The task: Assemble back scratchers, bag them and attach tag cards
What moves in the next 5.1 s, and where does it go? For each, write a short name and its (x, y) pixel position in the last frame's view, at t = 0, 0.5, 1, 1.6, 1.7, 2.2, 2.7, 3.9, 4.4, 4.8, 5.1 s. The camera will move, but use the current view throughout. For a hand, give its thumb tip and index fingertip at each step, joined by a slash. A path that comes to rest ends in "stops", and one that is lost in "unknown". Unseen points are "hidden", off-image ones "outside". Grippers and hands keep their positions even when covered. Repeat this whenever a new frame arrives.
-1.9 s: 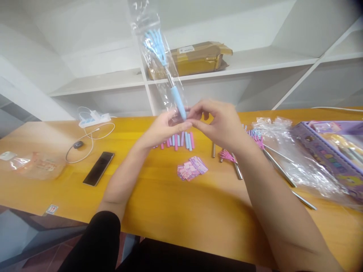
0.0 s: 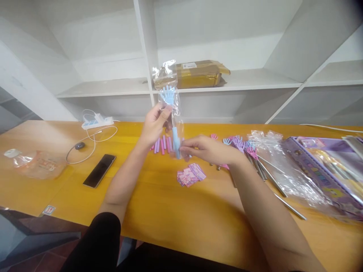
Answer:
blue back scratcher with handle: (173, 125) (175, 173) (176, 196) (179, 209) (178, 210) (179, 214) (180, 221) stops
clear plastic packaging bag: (171, 113) (175, 167) (176, 192) (179, 207) (179, 208) (179, 212) (180, 220) (182, 219) stops
pink and purple tag card: hidden hidden hidden (196, 170) (196, 171) (198, 171) (187, 184) (198, 169) (197, 170) (195, 172) (194, 173)
left hand: (173, 106)/(173, 113) (177, 142)/(173, 143) (176, 168)/(168, 157) (182, 180)/(180, 166) (183, 181)/(181, 167) (185, 185)/(184, 170) (187, 194)/(187, 169) (187, 204)/(194, 174) (185, 197)/(192, 172) (182, 187)/(191, 171) (182, 186)/(191, 172)
right hand: (179, 150)/(186, 160) (176, 196)/(181, 204) (194, 180)/(197, 181) (200, 175)/(204, 173) (199, 174)/(204, 172) (206, 172)/(207, 173) (195, 189)/(195, 191) (201, 172)/(204, 171) (203, 174)/(204, 173) (201, 174)/(198, 170) (201, 174)/(197, 168)

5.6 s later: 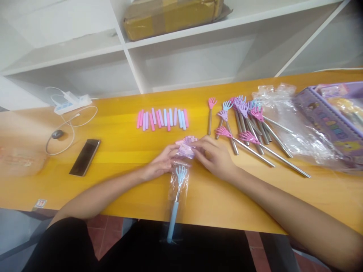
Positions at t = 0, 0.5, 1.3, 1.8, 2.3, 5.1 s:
blue back scratcher with handle: (176, 202) (176, 202) (177, 202) (176, 204) (176, 205) (345, 116)
clear plastic packaging bag: (178, 197) (178, 197) (177, 196) (177, 197) (176, 199) (342, 114)
pink and purple tag card: (186, 150) (183, 158) (182, 158) (181, 157) (182, 158) hidden
left hand: (174, 165)/(183, 148) (173, 163)/(183, 147) (180, 172)/(179, 144) (181, 164)/(186, 153) (183, 161)/(188, 158) (179, 164)/(183, 170)
right hand: (194, 150)/(188, 146) (193, 155)/(185, 152) (191, 156)/(187, 151) (184, 161)/(187, 154) (180, 163)/(178, 154) (325, 107)/(348, 103)

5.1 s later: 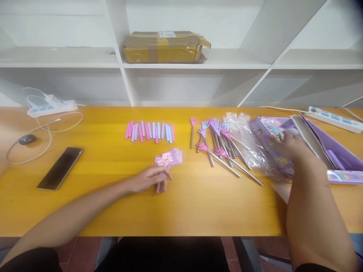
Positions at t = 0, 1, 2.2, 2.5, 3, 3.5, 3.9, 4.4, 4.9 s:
blue back scratcher with handle: (281, 141) (289, 147) hidden hidden hidden hidden hidden hidden hidden
clear plastic packaging bag: (279, 139) (288, 145) hidden hidden hidden hidden hidden hidden hidden
blue-claw telescopic back scratcher: (202, 134) (202, 134) (213, 114) (240, 102) (258, 102) (242, 105) (242, 98) (260, 92) (247, 93)
light blue handle grip: (170, 134) (170, 134) (170, 134) (170, 134) (170, 134) (173, 128) (176, 122) (165, 125) (158, 115)
left hand: (167, 175)/(169, 181) (167, 181)/(166, 184) (167, 179)/(166, 183) (160, 143)/(160, 139) (168, 146)/(170, 119) (173, 140)/(174, 114) (177, 125)/(182, 124) (174, 130)/(181, 128) (167, 117)/(176, 110)
right hand: (269, 133)/(282, 132) (226, 140)/(229, 146) (229, 98)/(224, 102) (256, 90)/(254, 83) (260, 77)/(260, 79) (246, 79)/(249, 80) (265, 78)/(274, 75) (299, 72)/(298, 74) (272, 86)/(293, 78)

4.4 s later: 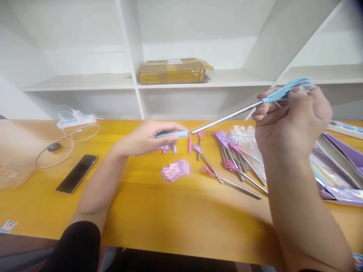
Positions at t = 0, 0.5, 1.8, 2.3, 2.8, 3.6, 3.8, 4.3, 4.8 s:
blue-claw telescopic back scratcher: (250, 108) (236, 109) (214, 125) (211, 128) (209, 130) (194, 138) (192, 139) (192, 146) (188, 141)
light blue handle grip: (172, 135) (167, 126) (159, 129) (157, 130) (157, 132) (163, 136) (164, 137) (170, 144) (166, 140)
left hand: (181, 139)/(187, 138) (175, 129)/(183, 122) (165, 133)/(171, 126) (167, 134)/(167, 129) (169, 137)/(170, 132) (176, 141)/(176, 138) (176, 141)/(177, 142) (180, 142)/(176, 151) (179, 140)/(177, 146)
right hand: (293, 90)/(292, 92) (268, 102)/(288, 95) (228, 127)/(224, 128) (223, 131)/(218, 131) (222, 131)/(216, 134) (209, 136)/(202, 138) (210, 137)/(198, 139) (203, 146)/(196, 146) (197, 140)/(190, 144)

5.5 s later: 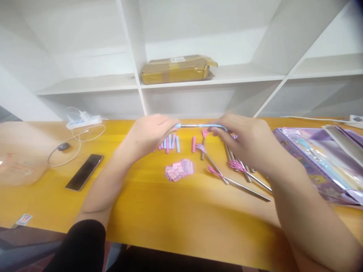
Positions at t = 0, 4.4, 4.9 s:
blue-claw telescopic back scratcher: (194, 125) (212, 100) (210, 100)
light blue handle grip: (171, 127) (109, 107) (106, 106)
left hand: (176, 130)/(176, 127) (115, 106)/(118, 109) (111, 106)/(113, 108)

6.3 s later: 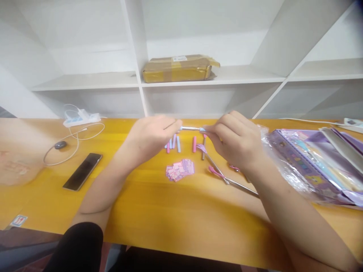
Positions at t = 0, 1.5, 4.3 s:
blue-claw telescopic back scratcher: (193, 128) (198, 131) (232, 94)
light blue handle grip: (173, 129) (174, 133) (109, 98)
left hand: (165, 127)/(171, 132) (163, 133)/(184, 128) (112, 107)/(107, 106)
right hand: (207, 128)/(210, 136) (209, 130)/(208, 128) unknown

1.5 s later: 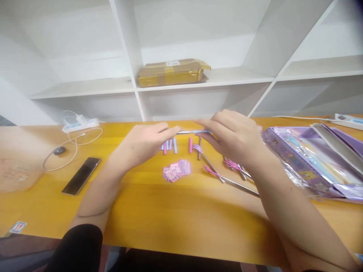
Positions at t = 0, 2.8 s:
blue-claw telescopic back scratcher: (190, 132) (221, 96)
light blue handle grip: (168, 134) (105, 104)
left hand: (157, 135)/(177, 129) (108, 112)/(104, 112)

